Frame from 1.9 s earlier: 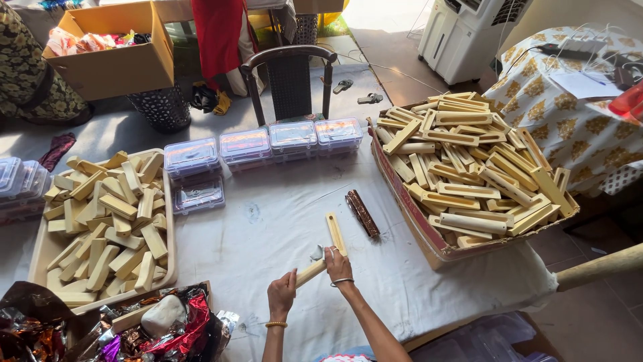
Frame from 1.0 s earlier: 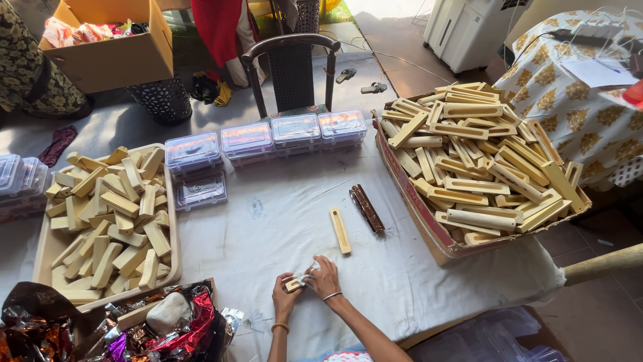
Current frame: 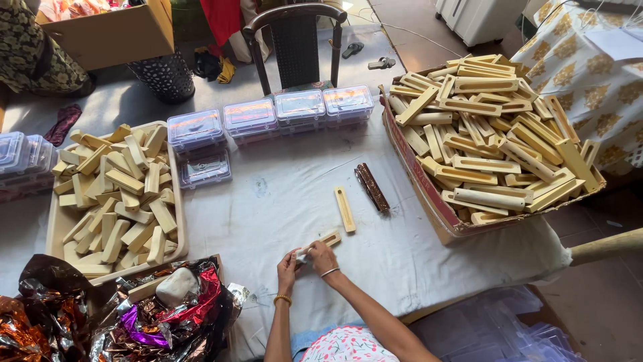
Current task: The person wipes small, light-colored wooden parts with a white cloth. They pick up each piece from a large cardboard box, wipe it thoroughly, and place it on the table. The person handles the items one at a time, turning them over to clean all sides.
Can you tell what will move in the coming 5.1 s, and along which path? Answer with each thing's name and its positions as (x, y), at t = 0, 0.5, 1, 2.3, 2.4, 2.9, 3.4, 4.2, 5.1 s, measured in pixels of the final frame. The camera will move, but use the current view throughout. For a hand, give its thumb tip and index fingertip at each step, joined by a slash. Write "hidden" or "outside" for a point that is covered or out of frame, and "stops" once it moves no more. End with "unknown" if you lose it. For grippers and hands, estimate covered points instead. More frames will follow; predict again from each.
small white cloth: (304, 255) (346, 242) (324, 241) (326, 244) (317, 250) (326, 243) (311, 248) (342, 230) (323, 234)
left hand: (294, 252)/(301, 247) (298, 250)/(303, 245) (308, 258)/(301, 244) (307, 260)/(301, 246) (306, 258)/(301, 243) (297, 251)/(302, 246) (293, 252)/(298, 245) (285, 247)/(299, 245) (278, 247)/(293, 242)
right hand: (314, 251)/(308, 250) (351, 229)/(348, 228) (330, 243)/(325, 236) (331, 240)/(324, 238) (322, 248)/(318, 247) (325, 246)/(318, 244) (316, 263)/(297, 249) (327, 251)/(332, 222) (303, 252)/(312, 226)

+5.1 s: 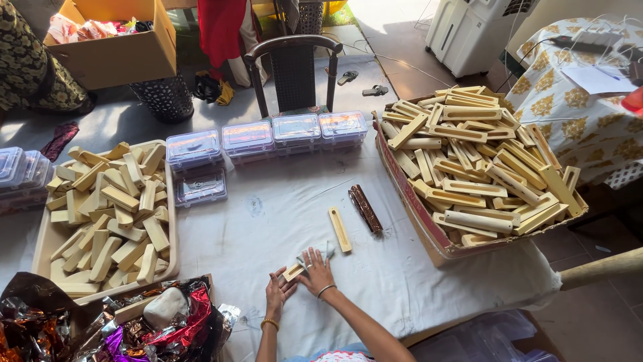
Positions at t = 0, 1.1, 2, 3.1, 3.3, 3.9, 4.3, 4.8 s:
small white cloth: (315, 257) (325, 253) (300, 273) (303, 266) (295, 270) (297, 271) (317, 262) (321, 266)
left hand: (270, 271)/(285, 266) (271, 270)/(288, 267) (279, 270)/(287, 268) (291, 276)/(289, 268) (292, 278)/(284, 270) (294, 282)/(284, 266) (292, 276)/(289, 272) (292, 273)/(289, 269)
right hand: (295, 276)/(304, 249) (306, 275)/(312, 246) (283, 306)/(287, 270) (307, 276)/(298, 254) (293, 276)/(286, 268) (294, 274)/(290, 271) (317, 257)/(313, 252) (321, 263)/(317, 256)

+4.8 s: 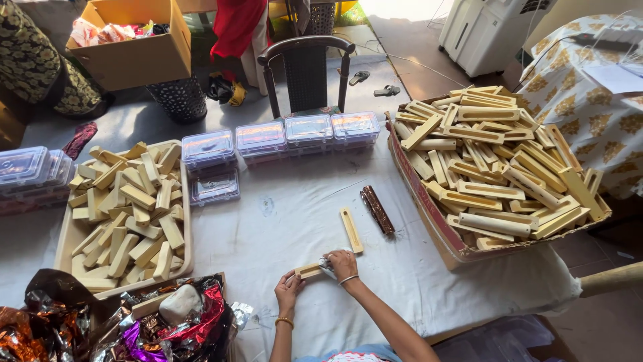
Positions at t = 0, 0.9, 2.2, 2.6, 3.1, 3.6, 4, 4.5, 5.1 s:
small white cloth: (329, 265) (338, 259) (330, 261) (305, 272) (318, 264) (331, 259) (303, 278) (324, 272) (333, 258)
right hand: (328, 263)/(323, 256) (328, 259)/(326, 256) (333, 261)/(326, 256) (305, 271)/(303, 264) (313, 264)/(312, 259) (339, 269)/(329, 253) (310, 283)/(304, 273) (323, 277)/(322, 268) (330, 256)/(330, 256)

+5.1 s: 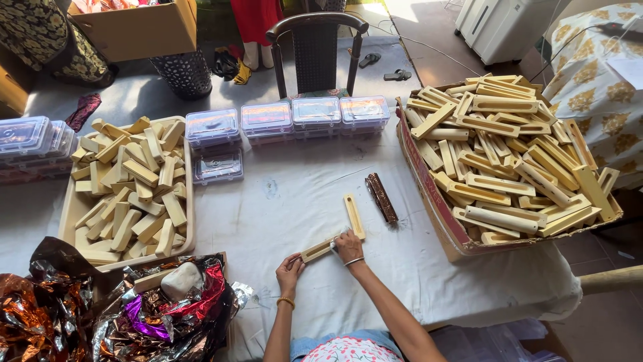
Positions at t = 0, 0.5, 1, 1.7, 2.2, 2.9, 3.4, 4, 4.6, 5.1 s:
light wooden slotted holder: (321, 248) (328, 250) (330, 252) (327, 253) (340, 250) (325, 240) (336, 260) (343, 249) (322, 261) (323, 239)
small white cloth: (339, 244) (312, 258) (338, 245) (338, 246) (321, 253) (340, 251) (334, 241) (344, 231) (340, 225) (328, 216)
left hand: (299, 258)/(299, 252) (302, 257)/(302, 253) (306, 258)/(307, 253) (299, 257)/(302, 253) (317, 262)/(312, 253) (318, 252)/(325, 260) (328, 267)/(330, 286) (334, 256)/(340, 275) (323, 258)/(325, 279) (314, 241)/(318, 262)
right hand: (336, 242)/(336, 242) (311, 252)/(306, 246) (346, 243)/(344, 238) (349, 244)/(347, 238) (331, 249)/(333, 245) (357, 243)/(341, 239) (341, 223)/(334, 231) (349, 216)/(348, 217) (333, 214)/(338, 226) (349, 207)/(335, 209)

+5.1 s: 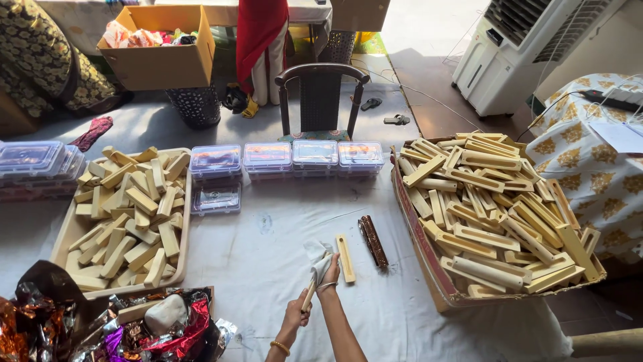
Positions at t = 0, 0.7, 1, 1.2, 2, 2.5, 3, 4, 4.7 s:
light wooden slotted holder: (313, 285) (305, 260) (318, 281) (318, 289) (317, 282) (323, 279) (327, 280) (317, 285) (315, 289)
small white cloth: (320, 260) (293, 275) (309, 283) (322, 274) (310, 285) (315, 283) (325, 275) (313, 290) (317, 282)
left hand: (305, 287)/(307, 310) (299, 279)/(301, 291) (309, 290)/(308, 312) (309, 290)/(309, 310) (307, 290)/(311, 307) (314, 292)/(317, 303) (306, 289)/(320, 298) (305, 295)/(312, 309) (303, 296)/(309, 313)
right hand: (342, 253)/(327, 254) (292, 263)/(293, 268) (311, 263)/(313, 266) (328, 255)/(328, 260) (311, 263)/(312, 268) (317, 264)/(317, 268) (329, 258)/(330, 260) (306, 270)/(311, 271) (316, 262)/(319, 265)

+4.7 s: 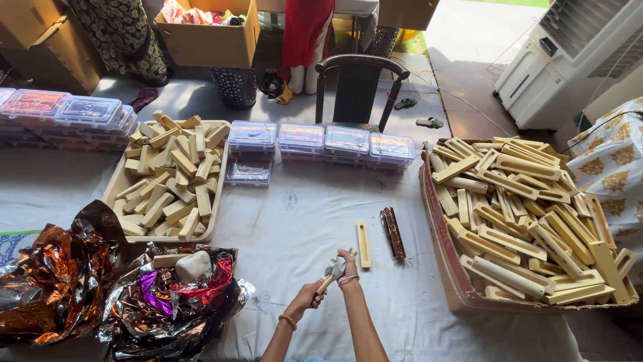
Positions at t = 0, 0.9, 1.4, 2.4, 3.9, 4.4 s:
light wooden slotted holder: (335, 274) (323, 245) (310, 270) (307, 274) (335, 277) (336, 294)
small white cloth: (337, 267) (325, 274) (318, 272) (332, 283) (348, 265) (351, 279)
left hand: (323, 277)/(325, 295) (300, 262)/(295, 254) (316, 267)/(311, 256) (299, 263)/(293, 256) (333, 292)/(319, 297) (325, 295)/(324, 319)
right hand: (339, 248)/(341, 252) (314, 260)/(316, 257) (312, 279)/(314, 267) (313, 287)/(320, 272) (350, 242)/(345, 254) (362, 254)/(355, 268)

